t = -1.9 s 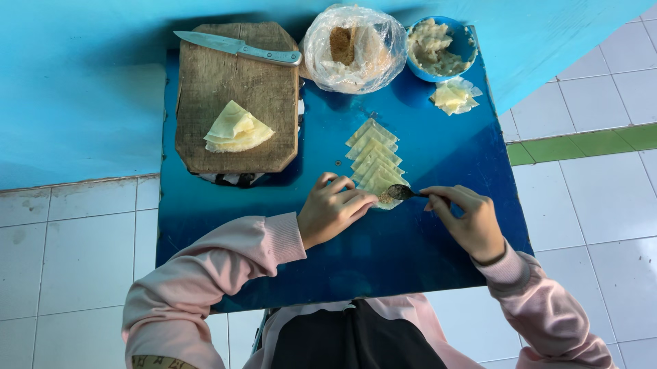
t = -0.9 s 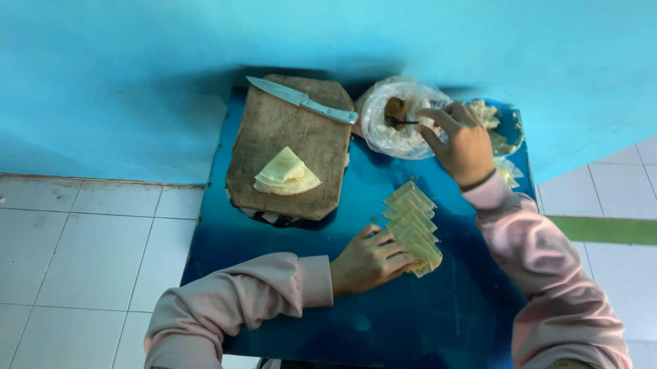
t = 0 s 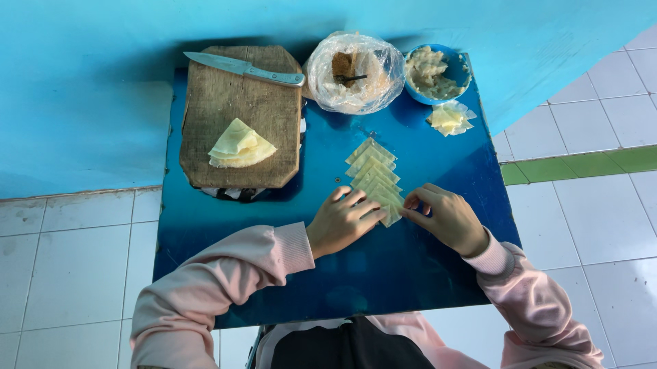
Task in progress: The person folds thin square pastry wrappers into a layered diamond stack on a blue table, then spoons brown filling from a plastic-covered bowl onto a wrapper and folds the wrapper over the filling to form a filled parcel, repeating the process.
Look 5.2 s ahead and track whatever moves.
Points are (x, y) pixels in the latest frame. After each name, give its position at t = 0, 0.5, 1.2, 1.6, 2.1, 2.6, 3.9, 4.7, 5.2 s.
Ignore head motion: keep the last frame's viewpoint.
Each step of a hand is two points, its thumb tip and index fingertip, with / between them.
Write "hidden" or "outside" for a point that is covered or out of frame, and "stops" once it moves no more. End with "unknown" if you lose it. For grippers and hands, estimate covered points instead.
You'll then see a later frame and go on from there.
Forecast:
thin yellow pastry wrapper: (387, 209) (387, 203) (383, 198) (383, 199) (381, 198) (383, 199) stops
left hand: (375, 220)/(384, 212) (375, 225)/(382, 211) (371, 222)/(382, 211) (370, 221)/(381, 211) (370, 219)/(381, 209) (372, 219)/(380, 208) (388, 209)/(384, 204) stops
right hand: (402, 213)/(408, 206) (403, 209)/(403, 195) (391, 216)/(388, 200) (394, 212)/(393, 204) (396, 214)/(392, 206) (399, 212)/(393, 204) stops

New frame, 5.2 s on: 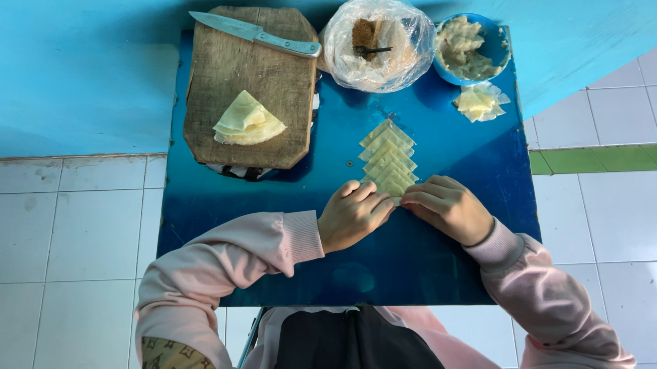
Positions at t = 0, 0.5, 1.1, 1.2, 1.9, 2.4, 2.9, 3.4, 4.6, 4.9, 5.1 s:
thin yellow pastry wrapper: (395, 191) (398, 193) (397, 194) (395, 192) (398, 184) (396, 177) (396, 176) (394, 168) (485, 357) hidden hidden
left hand: (391, 209)/(388, 203) (394, 205)/(390, 199) (392, 203)/(388, 196) (392, 203)/(387, 195) (392, 195)/(387, 187) (393, 191)/(388, 182) (392, 188)/(390, 178) (388, 182)/(390, 167) (392, 218)/(399, 206) (391, 220)/(397, 211) (388, 214)/(396, 205)
right hand: (409, 210)/(404, 200) (405, 200)/(401, 194) (407, 201)/(403, 192) (408, 201)/(402, 189) (406, 196)/(401, 184) (411, 188)/(401, 175) (406, 189)/(402, 176) (407, 182)/(398, 168) (497, 368)/(491, 349) (442, 316)/(435, 305) (424, 293)/(417, 285)

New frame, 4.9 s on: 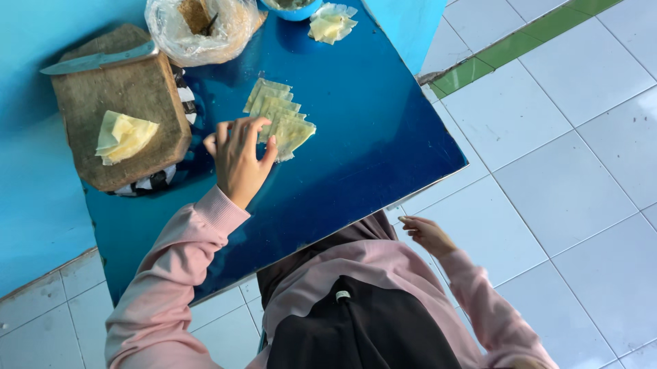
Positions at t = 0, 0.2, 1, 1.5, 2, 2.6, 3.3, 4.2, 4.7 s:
small dark spoon: (210, 24) (210, 24) (210, 24) (210, 24) (210, 24) (210, 24) outside (205, 0) (240, 21)
left hand: (271, 137)/(266, 124) (268, 134)/(266, 122) (278, 129)/(277, 114) (279, 128)/(279, 112) (263, 146)/(256, 126) (247, 127)/(251, 117) (246, 126)/(248, 118) (244, 125)/(246, 119) (244, 130)/(243, 125)
right hand: (396, 216)/(389, 210) (377, 206)/(371, 204) (376, 105)/(367, 98) (378, 134)/(368, 130) (418, 236)/(406, 231) outside outside outside outside

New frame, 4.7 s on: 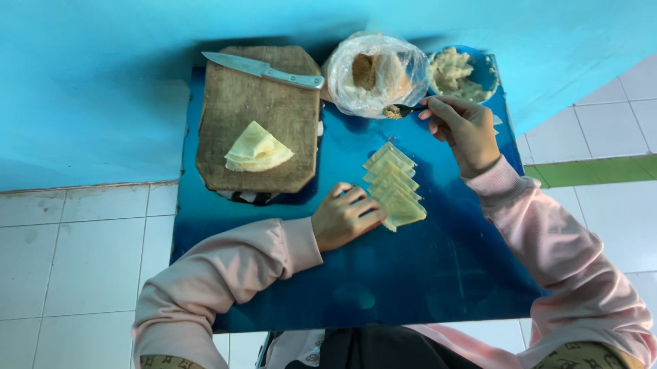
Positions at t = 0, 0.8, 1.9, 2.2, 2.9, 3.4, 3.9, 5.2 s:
small dark spoon: (407, 110) (375, 74) (381, 71) (399, 91) (416, 209) (415, 213) (422, 206) (369, 80)
left hand: (378, 219)/(381, 216) (383, 222)/(381, 217) (381, 224)/(380, 218) (382, 223)/(381, 219) (387, 222)/(384, 218) (388, 223)/(386, 217) (385, 225)/(389, 219) (391, 212)/(397, 200)
right hand: (435, 101)/(423, 102) (377, 64)/(373, 59) (397, 58)/(387, 58) (424, 84)/(412, 84) (440, 215)/(430, 206) (438, 227)/(430, 213) (450, 203)/(438, 202) (380, 78)/(380, 69)

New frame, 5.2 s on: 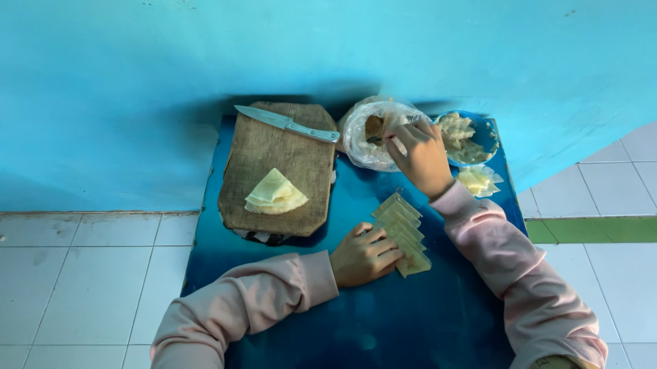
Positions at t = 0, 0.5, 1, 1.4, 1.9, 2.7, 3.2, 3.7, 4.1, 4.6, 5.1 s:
thin yellow pastry wrapper: (413, 261) (409, 258) (404, 260) (404, 259) (400, 256) (402, 257) (403, 256) stops
left hand: (394, 265)/(399, 253) (395, 259)/(402, 250) (388, 272)/(395, 259) (390, 279)/(397, 264) (389, 280)/(397, 265) (388, 278)/(396, 267) (389, 275)/(399, 264) (388, 273)/(393, 266) (402, 288)/(392, 267) (407, 268)/(399, 261) (402, 272)/(396, 263)
right hand: (388, 142)/(387, 135) (423, 204)/(421, 189) (417, 271)/(422, 261) (419, 271)/(424, 264) (411, 275)/(412, 255) (412, 273)/(413, 262) (413, 272)/(414, 260) (426, 284)/(413, 271) (424, 276)/(414, 263) (417, 266)/(417, 259) (417, 271)/(413, 260)

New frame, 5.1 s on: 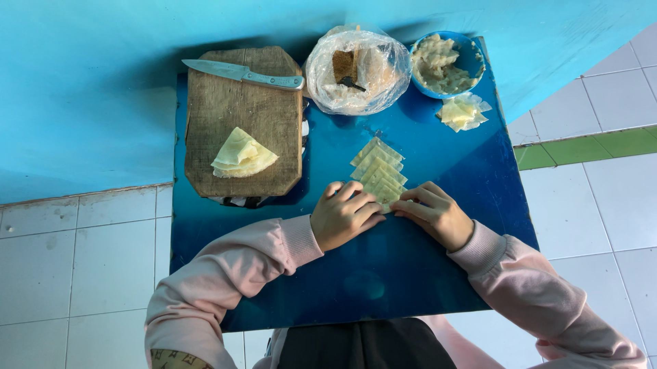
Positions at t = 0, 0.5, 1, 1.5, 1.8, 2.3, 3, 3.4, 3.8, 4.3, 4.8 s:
left hand: (383, 217)/(377, 209) (382, 214)/(379, 208) (385, 212)/(380, 208) (387, 209)/(382, 204) (389, 208)/(381, 204) (383, 206)/(379, 201) (381, 207)/(383, 201) (388, 204)/(382, 197) (391, 200)/(380, 197) (388, 205)/(378, 195) (388, 211)/(380, 193)
right hand: (399, 214)/(393, 204) (398, 212)/(395, 202) (403, 215)/(393, 205) (397, 206)/(394, 201) (397, 203)/(393, 201) (399, 207)/(395, 197) (401, 208)/(394, 197) (399, 204)/(393, 192) (401, 204)/(398, 192) (398, 200)/(396, 189) (399, 199)/(396, 189)

